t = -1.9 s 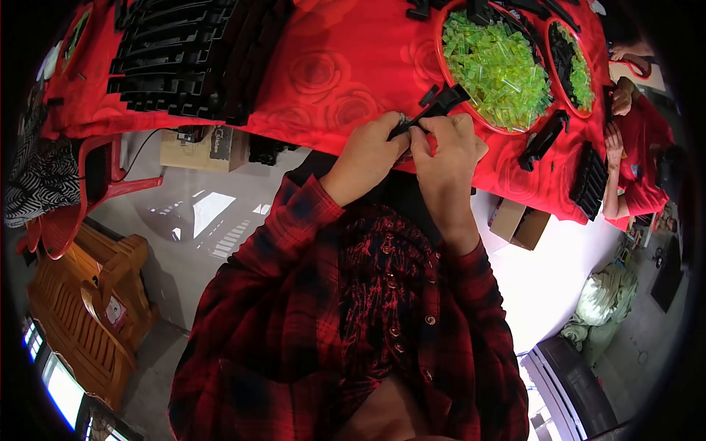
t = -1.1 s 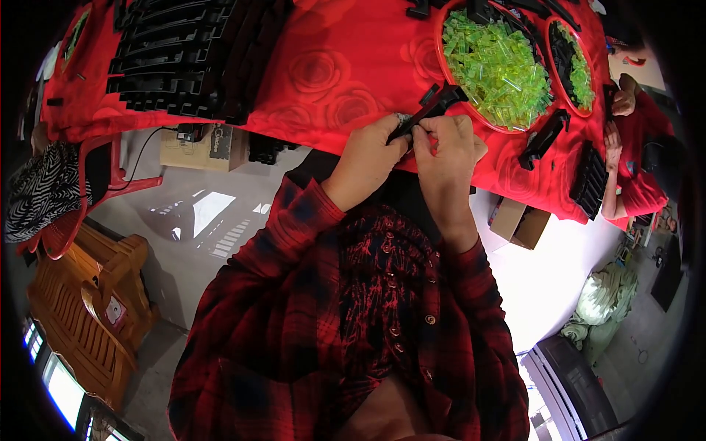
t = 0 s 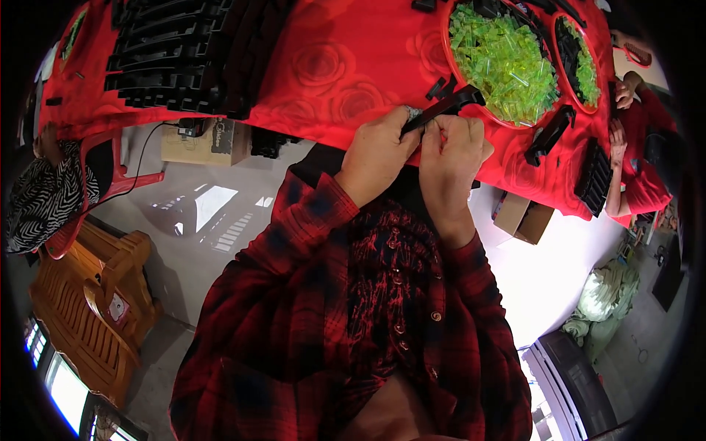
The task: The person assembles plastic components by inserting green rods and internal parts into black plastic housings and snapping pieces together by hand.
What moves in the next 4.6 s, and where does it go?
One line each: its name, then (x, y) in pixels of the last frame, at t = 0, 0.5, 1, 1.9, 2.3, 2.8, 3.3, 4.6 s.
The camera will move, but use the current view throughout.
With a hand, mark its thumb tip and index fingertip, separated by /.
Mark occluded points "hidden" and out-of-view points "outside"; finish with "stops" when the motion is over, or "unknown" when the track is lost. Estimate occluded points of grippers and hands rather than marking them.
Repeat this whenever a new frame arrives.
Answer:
long black plastic housing: (430, 114) (432, 122) (438, 134) (430, 120) (407, 108) (402, 96) (399, 95) (393, 106)
left hand: (417, 129)/(411, 119) (419, 133)/(414, 132) (425, 143)/(425, 146) (413, 137)/(407, 130) (396, 117)/(390, 116) (387, 106)/(385, 110) (390, 103)/(388, 106) (382, 112)/(368, 100)
right hand: (435, 125)/(437, 121) (466, 102)/(481, 86) (474, 121)/(485, 97) (431, 126)/(452, 110) (434, 113)/(436, 100) (474, 61)/(490, 61) (476, 60)/(489, 59) (410, 104)/(411, 96)

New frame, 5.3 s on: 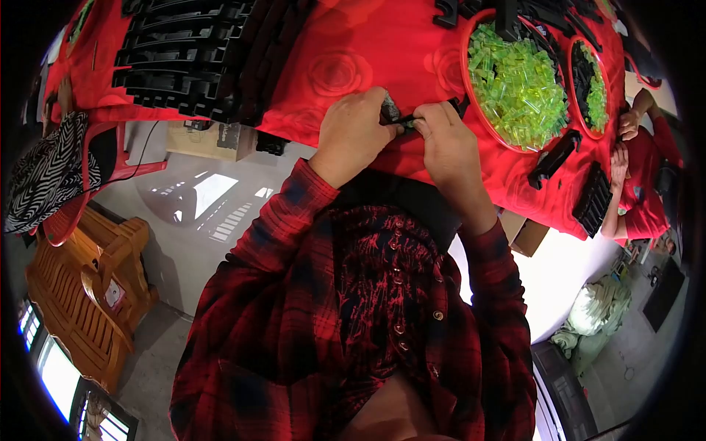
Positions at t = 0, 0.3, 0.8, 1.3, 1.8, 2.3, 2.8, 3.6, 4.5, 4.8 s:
long black plastic housing: (404, 121) (404, 122) (403, 122) (409, 117) (420, 125) (440, 158) (434, 192) (407, 231) (407, 204) (404, 202)
small translucent green rod: (408, 125) (409, 125) (442, 110) (476, 97) hidden hidden hidden hidden hidden hidden
left hand: (399, 127)/(381, 112) (398, 128)/(381, 113) (398, 129)/(381, 113) (393, 126)/(382, 114) (406, 135)/(407, 139) (428, 169)/(428, 165) (422, 208)/(424, 192) (394, 246)/(416, 227) (396, 219)/(390, 212) (392, 216)/(387, 207)
right hand: (421, 122)/(420, 117) (422, 124)/(420, 118) (420, 132)/(415, 121) (475, 107)/(480, 99) (514, 82)/(518, 71) (469, 142)/(485, 109) (450, 180)/(489, 148) (426, 210)/(459, 177) (409, 220)/(412, 214) (402, 220)/(408, 214)

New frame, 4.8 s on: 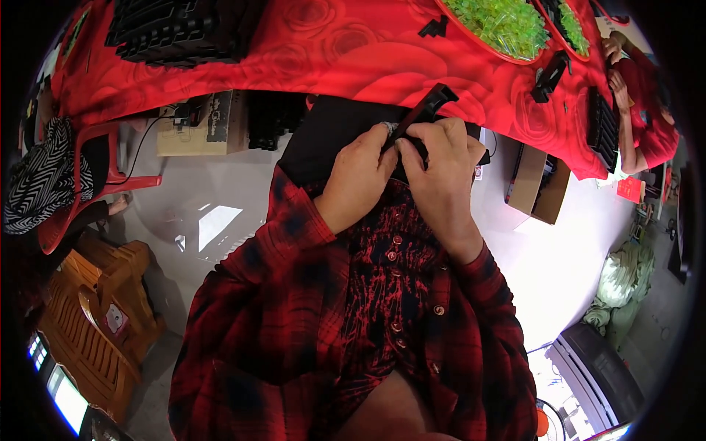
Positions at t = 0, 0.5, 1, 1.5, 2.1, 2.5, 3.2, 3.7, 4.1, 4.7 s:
long black plastic housing: (406, 126) (405, 127) (406, 129) (409, 131) (408, 132) (410, 135) (410, 152) (411, 141) (414, 147) (407, 140)
left hand: (396, 150)/(388, 141) (397, 150)/(386, 143) (398, 152)/(392, 143) (399, 152)/(391, 145) (397, 146)/(390, 141) (401, 150)/(390, 154) (400, 163)/(406, 163) (397, 153)/(397, 157) (404, 160)/(404, 165) (396, 152)/(393, 136)
right hand: (408, 144)/(413, 132) (405, 147)/(410, 136) (409, 148)/(415, 139) (413, 151)/(418, 143) (423, 143)/(428, 136) (439, 119)/(463, 98) (430, 140)/(453, 110) (406, 146)/(452, 102) (415, 154)/(463, 115) (398, 153)/(408, 127)

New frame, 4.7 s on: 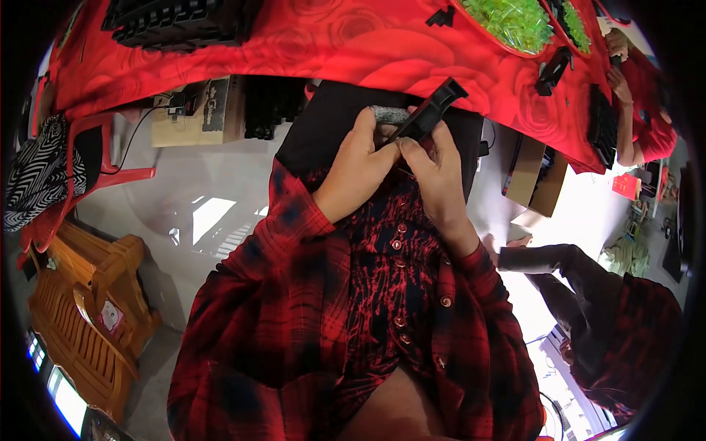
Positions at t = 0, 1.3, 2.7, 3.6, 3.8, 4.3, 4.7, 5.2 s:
long black plastic housing: (413, 128) (406, 109) (408, 51) (408, 42) (423, 19) outside outside outside
left hand: (401, 140)/(399, 124) (379, 59)/(399, 61) (404, 49)/(411, 40) (364, 10)/outside (358, 0)/outside (353, 25)/(349, 1) (395, 53)/(387, 24) (364, 59)/(382, 40)
right hand: (404, 140)/(413, 115) (390, 135)/(399, 125) (401, 88)/(396, 85) (409, 50)/(394, 55) (422, 23)/(409, 28) (400, 1)/outside (387, 17)/outside (390, 45)/(388, 20)

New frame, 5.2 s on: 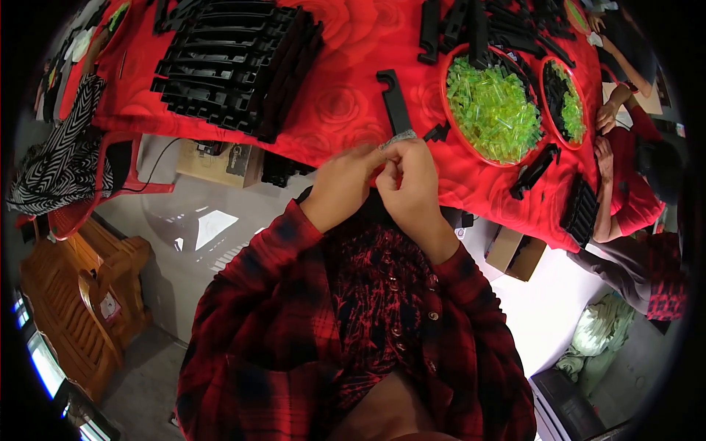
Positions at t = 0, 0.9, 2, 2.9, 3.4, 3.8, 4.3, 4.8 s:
long black plastic housing: (396, 109) (406, 111) (422, 143) (421, 154) (418, 154) (412, 154) (413, 155) (416, 159)
left hand: (367, 168)/(383, 154) (388, 138)/(396, 130) (414, 159)/(417, 161) (411, 170)/(406, 162) (407, 172)/(403, 159) (404, 169)/(399, 160) (406, 173)/(403, 161) (403, 173)/(403, 166)
right hand: (386, 168)/(387, 151) (404, 160)/(413, 148) (443, 173)/(443, 164) (426, 170)/(428, 157) (417, 170)/(425, 158) (411, 170)/(419, 159) (416, 174)/(422, 164) (419, 174)/(423, 169)

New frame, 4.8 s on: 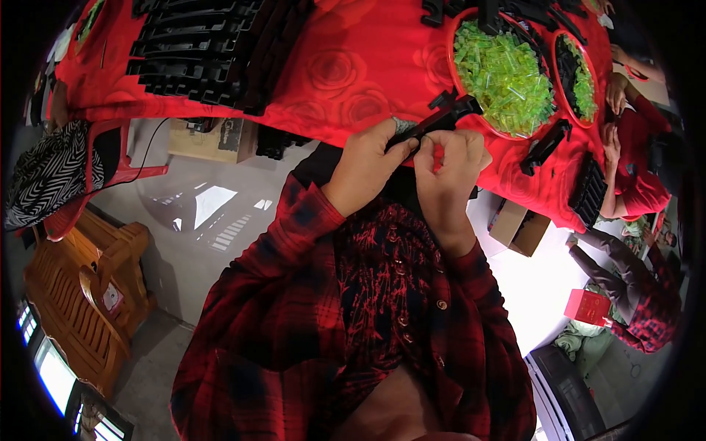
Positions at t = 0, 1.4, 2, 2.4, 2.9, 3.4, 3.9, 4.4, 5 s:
long black plastic housing: (422, 129) (420, 144) (410, 133) (406, 145) (404, 142) (392, 140) (391, 139) (386, 149) (382, 152)
left hand: (407, 144)/(407, 136) (409, 151)/(410, 149) (400, 143)/(395, 144) (386, 133)/(408, 141) (388, 132)/(406, 136) (381, 135)/(392, 141) (382, 137)/(394, 141) (381, 166)/(384, 154) (377, 170)/(370, 156)
right hand: (426, 145)/(430, 140) (432, 141)/(468, 111) (424, 129)/(452, 101) (427, 115)/(451, 94) (427, 132)/(439, 114) (395, 145)/(402, 127) (396, 147)/(403, 131) (396, 156)/(398, 153) (388, 167)/(398, 165)

